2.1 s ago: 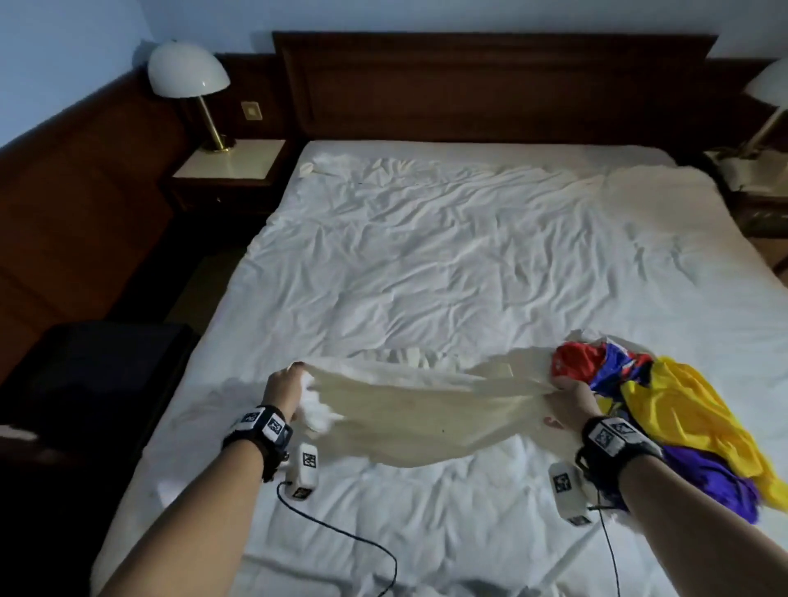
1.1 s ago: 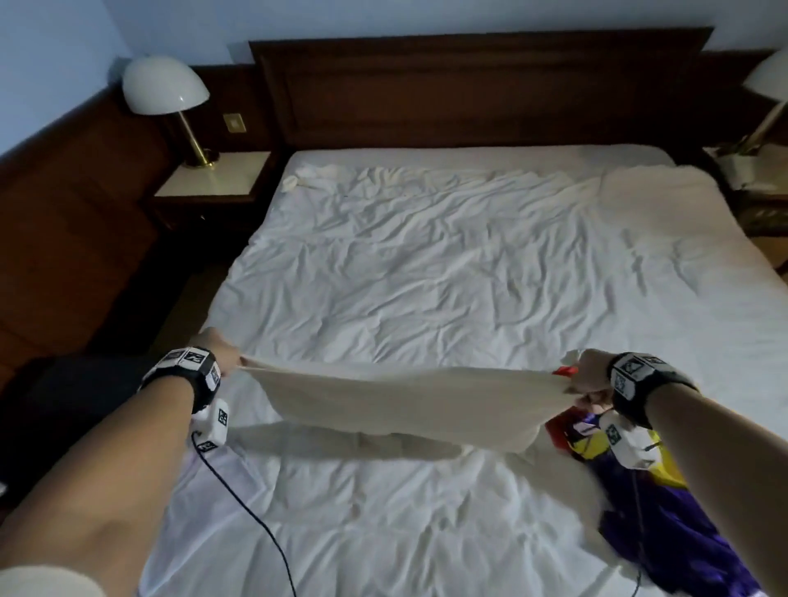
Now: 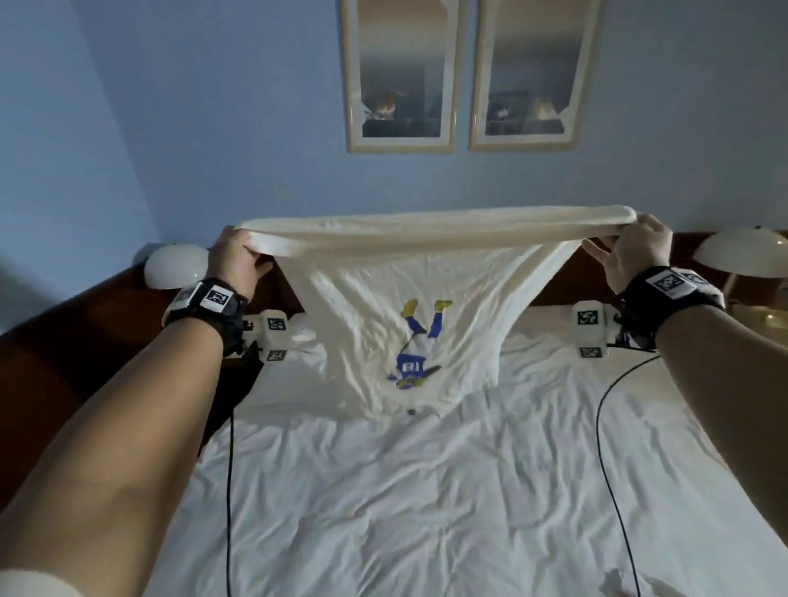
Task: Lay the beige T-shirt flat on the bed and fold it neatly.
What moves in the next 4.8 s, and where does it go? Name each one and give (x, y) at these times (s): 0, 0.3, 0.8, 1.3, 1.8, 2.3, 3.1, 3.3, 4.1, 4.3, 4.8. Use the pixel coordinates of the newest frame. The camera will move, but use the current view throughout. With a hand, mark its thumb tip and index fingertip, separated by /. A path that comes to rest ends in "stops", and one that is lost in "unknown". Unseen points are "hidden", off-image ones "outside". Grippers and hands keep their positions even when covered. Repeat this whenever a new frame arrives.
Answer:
beige T-shirt: (421, 308) (431, 394) outside outside outside outside outside outside outside outside outside
left hand: (261, 236)/(261, 231) (240, 396)/(247, 387) outside outside outside outside outside outside outside outside outside
right hand: (621, 244)/(614, 220) (641, 403)/(632, 386) outside outside outside outside outside outside outside outside outside

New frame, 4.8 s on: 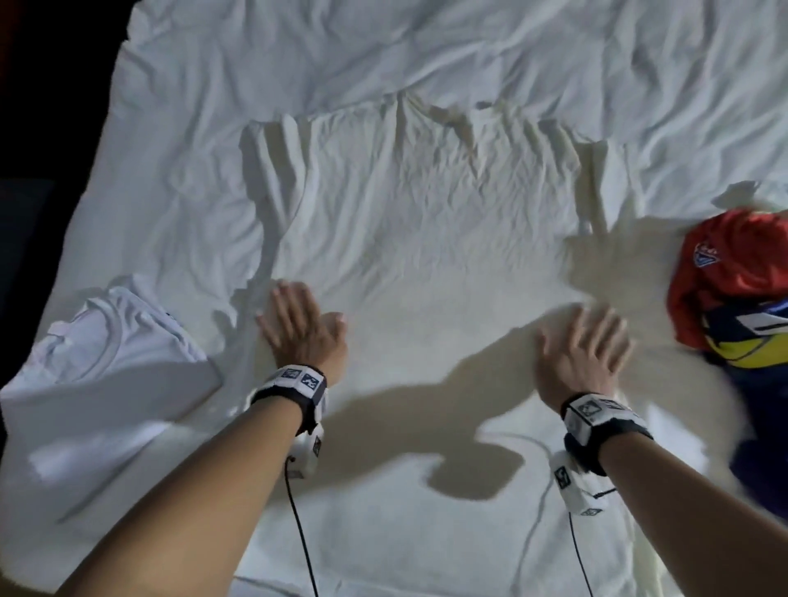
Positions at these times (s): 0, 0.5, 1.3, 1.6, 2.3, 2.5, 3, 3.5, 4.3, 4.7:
beige T-shirt: (443, 332) (445, 305) (450, 275) (448, 275) (428, 270) (437, 263) (442, 265) (441, 261) (432, 271) (433, 283)
left hand: (339, 316)/(302, 283) (374, 268)/(346, 232) (442, 202)/(438, 162) (420, 182)/(397, 147) (559, 230)/(545, 191) (561, 229)/(547, 189) (560, 228)/(542, 190) (560, 229)/(542, 192) (563, 230)/(544, 193) (535, 215)/(538, 192)
right hand: (545, 332)/(581, 307) (522, 282)/(545, 251) (447, 201)/(451, 165) (488, 171)/(513, 143) (611, 178)/(619, 195) (658, 175)/(661, 194) (693, 198)/(694, 219) (685, 207)/(704, 208) (604, 209)/(627, 180) (572, 205)/(596, 178)

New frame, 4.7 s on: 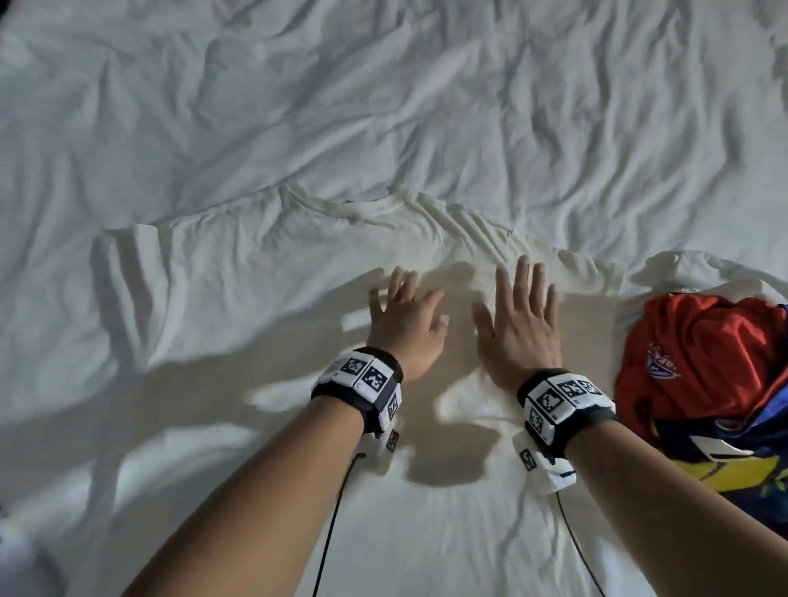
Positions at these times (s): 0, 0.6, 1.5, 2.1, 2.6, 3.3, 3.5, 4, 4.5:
beige T-shirt: (332, 412) (331, 395) (299, 383) (284, 377) (304, 370) (319, 375) (323, 378) (328, 391) (324, 398)
left hand: (443, 316)/(445, 285) (148, 288)/(124, 291) (101, 298)/(107, 302) (93, 293)/(74, 258) (204, 274)/(193, 228) (242, 250)/(216, 210) (303, 276)/(296, 231) (340, 281)/(336, 252) (548, 371)/(515, 359)
right hand: (481, 303)/(505, 267) (210, 299)/(224, 254) (204, 297)/(226, 254) (204, 296)/(226, 255) (215, 292)/(221, 251) (316, 260)/(333, 220) (340, 267)/(360, 227) (479, 241)/(481, 215) (501, 227)/(505, 228)

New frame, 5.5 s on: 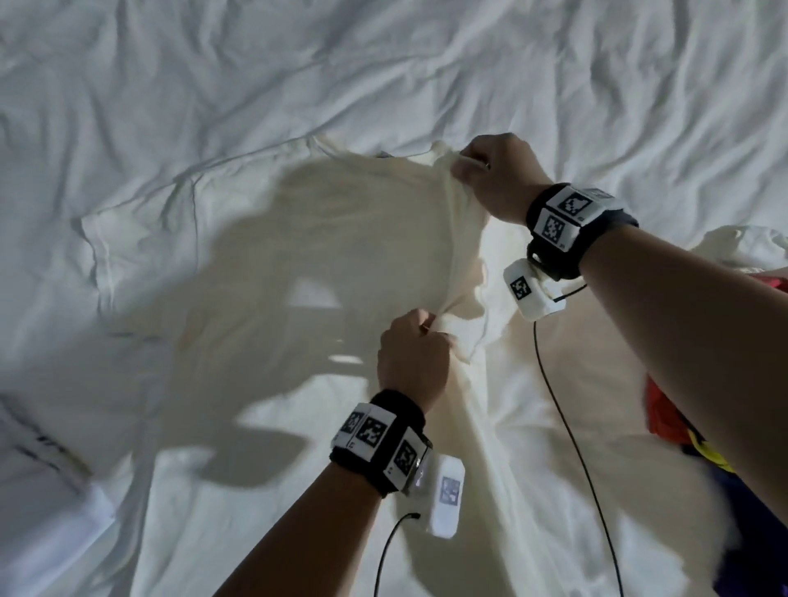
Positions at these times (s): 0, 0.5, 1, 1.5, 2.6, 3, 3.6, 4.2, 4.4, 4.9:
beige T-shirt: (320, 375) (315, 396) (321, 428) (308, 479) (310, 467) (318, 447) (321, 437) (320, 433) (320, 411) (320, 411)
left hand: (446, 341)/(448, 337) (417, 355)/(410, 354) (455, 527)/(454, 556) (419, 584)/outside outside (373, 541)/(367, 546) (418, 476)/(430, 425) (388, 430)/(386, 380) (333, 401)/(310, 355) (190, 356)/(171, 355)
right hand: (457, 157)/(464, 175) (467, 289)/(469, 277) (489, 563)/(517, 574) outside outside outside/(471, 552) (437, 506)/(451, 446) (437, 453)/(457, 400) (417, 425)/(429, 382) (225, 275)/(234, 258)

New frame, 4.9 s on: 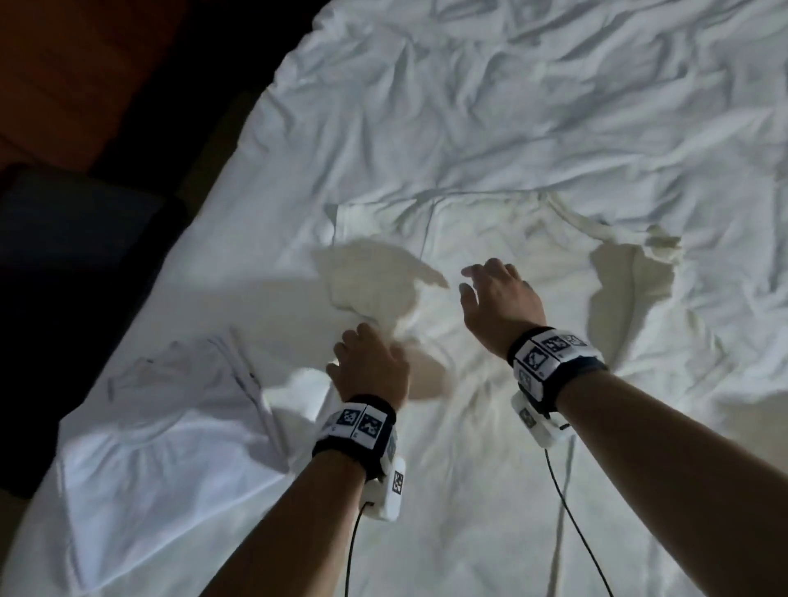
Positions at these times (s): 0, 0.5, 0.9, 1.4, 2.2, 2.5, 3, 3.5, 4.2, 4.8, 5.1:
beige T-shirt: (511, 406) (503, 393) (513, 393) (560, 422) (549, 507) (548, 525) (551, 537) (549, 527) (548, 507) stops
left hand: (395, 345)/(373, 338) (390, 337)/(383, 343) (439, 338)/(426, 356) (550, 402)/(533, 410) outside outside outside outside outside outside outside/(463, 548)
right hand: (467, 285)/(466, 273) (430, 212)/(434, 200) (458, 198)/(462, 205) (565, 249)/(567, 234) (501, 557)/(471, 541) (484, 569)/(516, 526) (488, 588)/(490, 593) outside (515, 552)/(527, 565) outside/(498, 575) outside/(498, 585)

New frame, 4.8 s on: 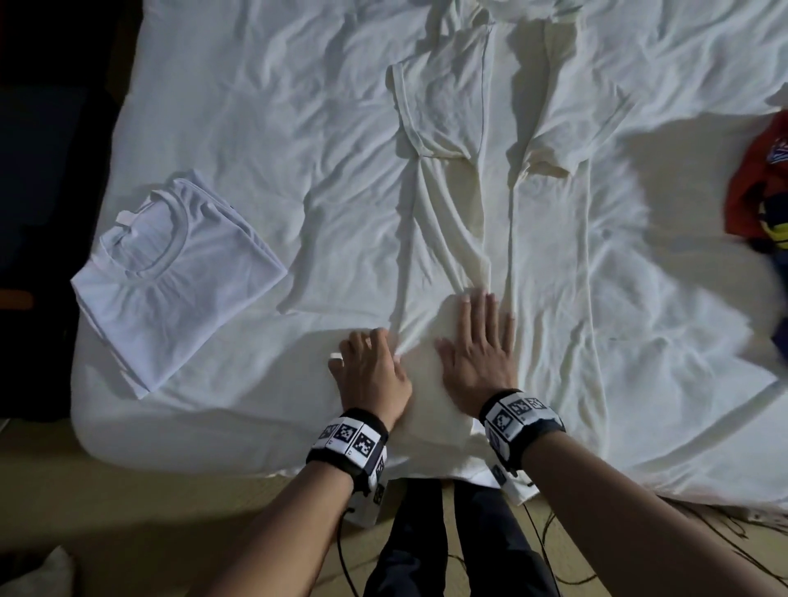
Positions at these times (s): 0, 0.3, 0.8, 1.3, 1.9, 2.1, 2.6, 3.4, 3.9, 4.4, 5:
beige T-shirt: (499, 234) (497, 237) (502, 233) (499, 195) (503, 161) (504, 159) (504, 160) (504, 156) (504, 156) (510, 168) (517, 177)
left hand: (394, 370)/(388, 345) (430, 329)/(439, 287) (416, 201)/(422, 174) (419, 146)/(425, 146) (421, 97)/(402, 92) (425, 104)/(419, 106) (440, 129)/(435, 137) (451, 133)/(437, 90) (484, 118)/(476, 107) (570, 159)/(561, 157) (493, 156)/(498, 147)
right hand: (444, 335)/(468, 295) (456, 345)/(470, 304) (486, 217)/(482, 219) (467, 133)/(457, 172) (486, 122)/(503, 150) (499, 134)/(511, 147) (527, 147)/(535, 149) (505, 146)/(518, 133) (547, 132)/(536, 137) (606, 86)/(611, 93) (580, 136)/(574, 159)

